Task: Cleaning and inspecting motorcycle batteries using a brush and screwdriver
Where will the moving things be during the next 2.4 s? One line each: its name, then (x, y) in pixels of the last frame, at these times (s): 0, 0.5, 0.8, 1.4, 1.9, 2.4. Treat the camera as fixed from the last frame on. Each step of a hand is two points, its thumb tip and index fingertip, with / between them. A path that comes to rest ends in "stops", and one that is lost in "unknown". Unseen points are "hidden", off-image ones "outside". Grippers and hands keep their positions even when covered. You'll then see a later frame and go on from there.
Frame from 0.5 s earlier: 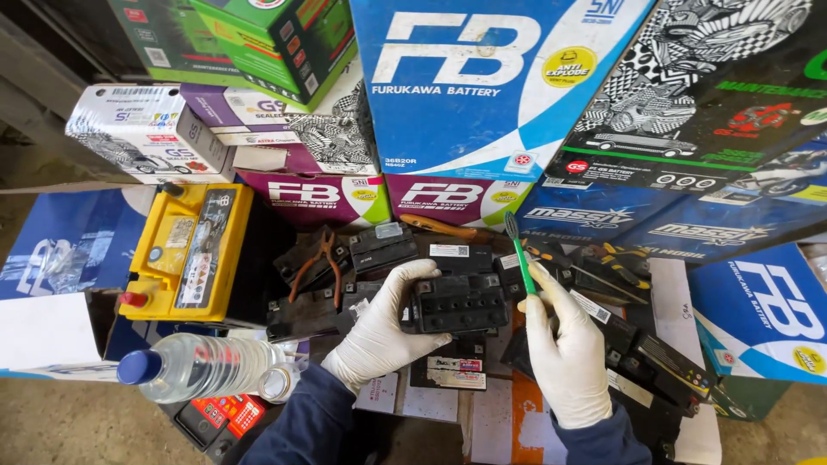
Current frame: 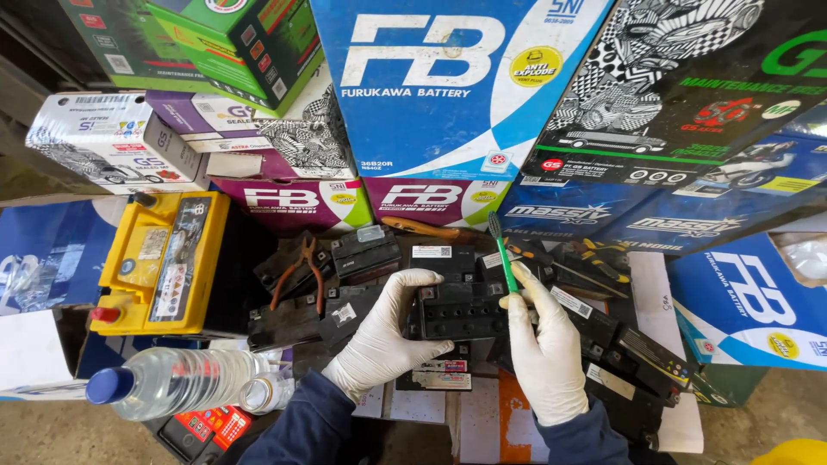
green toothbrush: (505, 258) (500, 264) (499, 259) (426, 303) (344, 285) (347, 298)
left hand: (450, 344)/(435, 281) (444, 352)/(418, 247) (380, 275)/(376, 240) (431, 303)/(447, 289) (347, 280)/(336, 251) (349, 291)/(329, 256)
right hand: (516, 302)/(515, 265) (513, 307)/(516, 268) (515, 304)/(527, 264) (454, 352)/(461, 302) (564, 299)/(565, 256) (580, 291)/(575, 276)

